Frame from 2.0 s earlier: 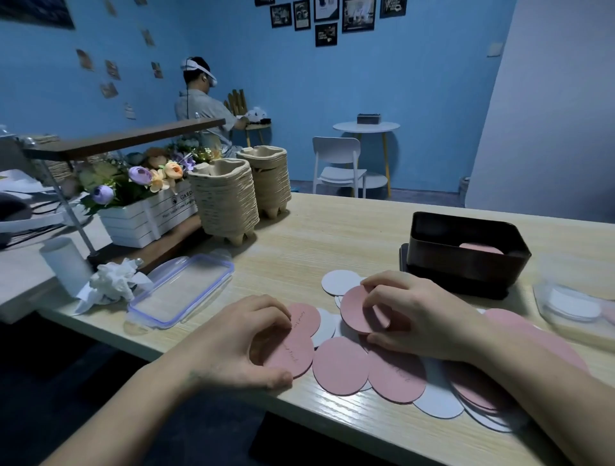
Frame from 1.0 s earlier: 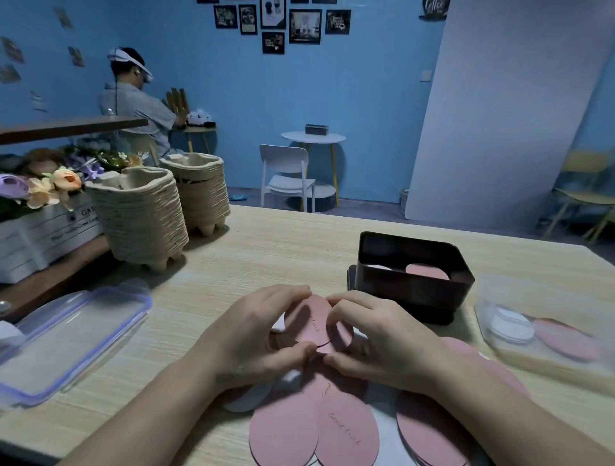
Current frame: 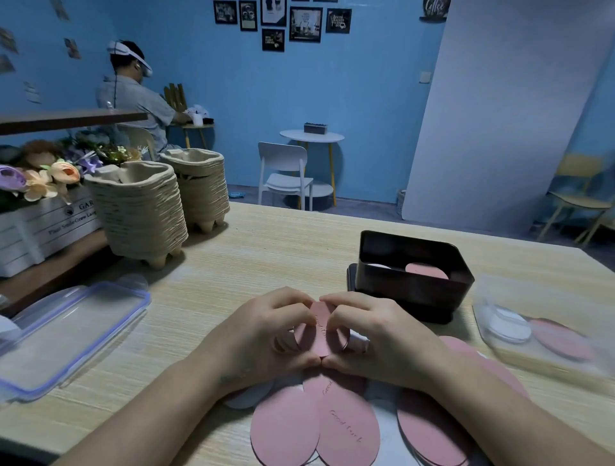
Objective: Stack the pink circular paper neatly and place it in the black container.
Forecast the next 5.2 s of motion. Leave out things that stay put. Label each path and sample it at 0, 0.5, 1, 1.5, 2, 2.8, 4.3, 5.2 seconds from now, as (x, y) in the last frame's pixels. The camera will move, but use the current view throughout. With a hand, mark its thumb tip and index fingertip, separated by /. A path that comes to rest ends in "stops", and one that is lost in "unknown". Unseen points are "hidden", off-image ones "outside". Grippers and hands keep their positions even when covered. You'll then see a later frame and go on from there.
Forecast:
pink paper circle stack: (322, 330) (320, 329) (319, 329) (332, 325) (431, 241) (427, 267) (433, 269) (433, 269)
pink paper circle: hidden hidden hidden hidden (396, 342) (396, 342) (387, 341) (378, 335)
pink paper circle: (332, 380) (332, 380) (332, 380) (332, 380) (332, 380) (332, 380) (333, 371) (341, 333)
left hand: (324, 356)/(315, 327) (318, 355)/(311, 328) (316, 357)/(310, 329) (317, 349)/(316, 318) (330, 304)/(327, 293) (328, 327)/(324, 315) (337, 373)/(335, 349) (341, 356)/(343, 317)
right hand: (322, 358)/(335, 333) (319, 359)/(335, 335) (320, 356)/(332, 333) (332, 350)/(338, 322) (429, 259)/(442, 248) (426, 272)/(435, 272) (391, 364)/(382, 329) (376, 356)/(370, 309)

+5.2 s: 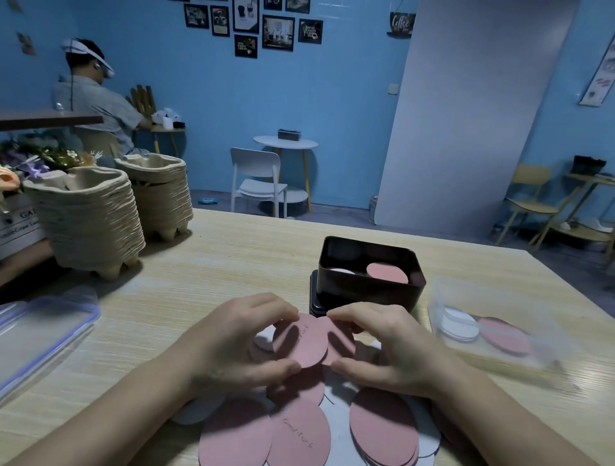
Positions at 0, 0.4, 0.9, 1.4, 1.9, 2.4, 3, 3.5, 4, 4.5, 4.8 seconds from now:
pink paper circle: (332, 340) (331, 341) (321, 334) (323, 336) (333, 335) (333, 338) (335, 337) (319, 337) (319, 335) (319, 342) (318, 343)
pink paper circle: (300, 340) (324, 340) (320, 333) (322, 335) (333, 335) (334, 337) (335, 337) hidden hidden hidden hidden
pink paper circle: (297, 386) (297, 386) (297, 386) (297, 386) (299, 377) (291, 353) (296, 330) (315, 336) (318, 335) (318, 342) (318, 343)
left hand: (296, 364)/(299, 324) (322, 370)/(318, 340) (317, 363)/(311, 335) (311, 360)/(303, 337) (294, 376)/(299, 335) (291, 355)/(293, 333) (296, 355)/(288, 326) (321, 361)/(297, 338) (308, 360)/(300, 342) (316, 368)/(300, 348) (318, 373)/(301, 350)
right hand: (331, 361)/(327, 315) (330, 362)/(330, 317) (327, 358)/(328, 321) (325, 361)/(332, 334) (334, 363)/(341, 335) (335, 368)/(340, 340) (332, 366)/(341, 339) (321, 363)/(330, 337) (321, 358)/(336, 338) (318, 371)/(332, 347) (318, 373)/(330, 347)

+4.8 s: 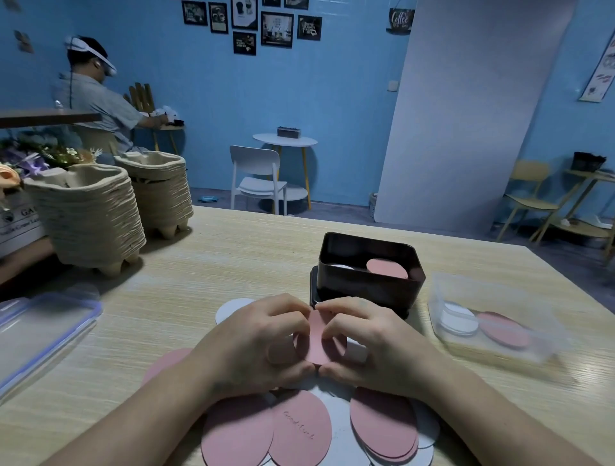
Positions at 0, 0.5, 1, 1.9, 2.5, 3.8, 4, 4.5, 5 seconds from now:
pink paper circle: (318, 337) (285, 328) (278, 349) (296, 341) (291, 330) (286, 339) (285, 339) (291, 346) (298, 346)
pink paper circle: (318, 337) (285, 328) (278, 349) hidden hidden hidden hidden hidden hidden
pink paper circle: (168, 366) (167, 372) (167, 379) (268, 328) (279, 324) (284, 339) (285, 340) (290, 349) (297, 349)
pink paper circle: (237, 431) (237, 431) (237, 431) (237, 431) (237, 431) (237, 431) (237, 431) (237, 431) (239, 401)
left hand: (318, 367)/(301, 344) (271, 353)/(267, 333) (181, 398)/(193, 347) (278, 343)/(266, 316) (270, 349)/(263, 321) (286, 366)/(267, 348) (284, 366)/(269, 346) (240, 388)/(239, 362) (234, 437)/(246, 379)
right hand: (318, 366)/(330, 341) (288, 346)/(291, 333) (276, 384)/(279, 347) (288, 360)/(287, 321) (293, 352)/(300, 327) (285, 370)/(300, 346) (281, 368)/(301, 346) (287, 377)/(294, 339) (297, 377)/(299, 340)

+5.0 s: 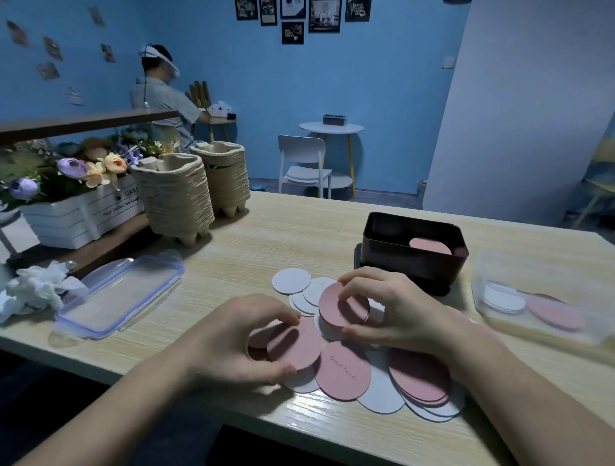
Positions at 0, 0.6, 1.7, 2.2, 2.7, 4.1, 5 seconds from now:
pink paper circle: (343, 305) (347, 301) (336, 301) (334, 300) (339, 305) (429, 242) (434, 243)
pink paper circle: (294, 344) (332, 298) (335, 301) (334, 301) (339, 306) hidden hidden
left hand: (291, 366)/(300, 325) (334, 315)/(319, 296) (330, 326)/(320, 305) (331, 323)/(319, 304) (337, 327)/(320, 311) (356, 291)/(353, 287) (331, 302)/(327, 304)
right hand: (342, 329)/(344, 301) (335, 320)/(345, 296) (333, 327)/(348, 303) (333, 327)/(346, 307) (340, 328)/(345, 308) (425, 248)/(441, 249) (389, 325)/(391, 314)

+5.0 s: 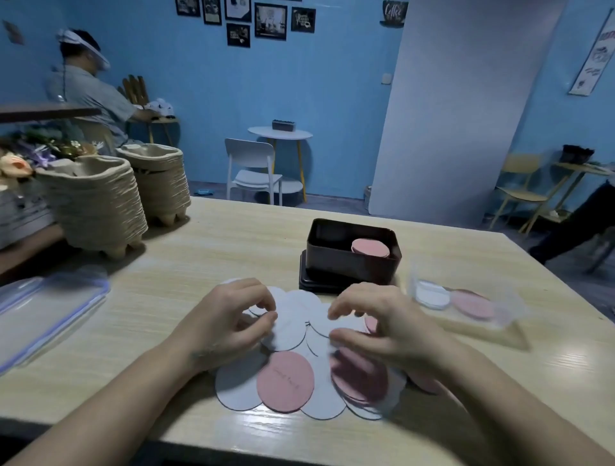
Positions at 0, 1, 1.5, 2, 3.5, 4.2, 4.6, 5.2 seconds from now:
pink paper circle with writing: (285, 381) (367, 308) (381, 311) (366, 317) (338, 315) (337, 309) (338, 312) (366, 305)
pink paper circle: (359, 374) (359, 374) (355, 370) (332, 320) (338, 313) (338, 308) (339, 311) (369, 305)
left hand: (273, 313)/(269, 315) (306, 338)/(301, 332) (362, 395)/(362, 349) (339, 336)/(323, 311) (334, 335)/(327, 318) (332, 333)/(329, 315) (333, 329)/(326, 316) (345, 355)/(339, 329)
right hand: (329, 332)/(332, 321) (367, 330)/(369, 298) (383, 329)/(385, 300) (363, 336)/(362, 299) (337, 342)/(348, 308) (340, 334)/(344, 303) (341, 333)/(343, 311) (373, 327)/(369, 307)

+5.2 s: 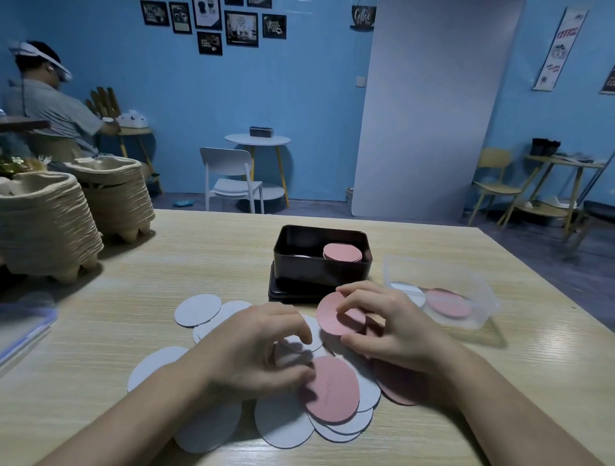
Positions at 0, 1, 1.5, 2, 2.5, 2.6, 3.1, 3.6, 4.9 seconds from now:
pink paper circle with writing: (340, 313) (335, 318) (334, 320) (331, 322) (316, 326) (314, 326) (310, 326) (311, 327) (321, 320)
pink paper circle: (340, 313) (335, 318) (334, 320) (331, 322) hidden hidden hidden hidden hidden
pink paper circle: (331, 388) (324, 378) (308, 362) (296, 331) (306, 322) (310, 323) (310, 326) (311, 326) (321, 320)
left hand: (313, 371)/(307, 343) (317, 401)/(329, 351) (312, 390)/(316, 343) (297, 354)/(289, 327) (308, 344)/(292, 324) (309, 347)/(294, 323) (311, 352)/(299, 332) (306, 349)/(292, 333) (303, 349)/(294, 325)
right hand: (344, 338)/(340, 316) (334, 341)/(336, 320) (334, 342)/(334, 322) (326, 345)/(330, 317) (314, 353)/(315, 313) (313, 352)/(313, 313) (312, 348)/(320, 324) (313, 354)/(321, 326) (321, 346)/(328, 325)

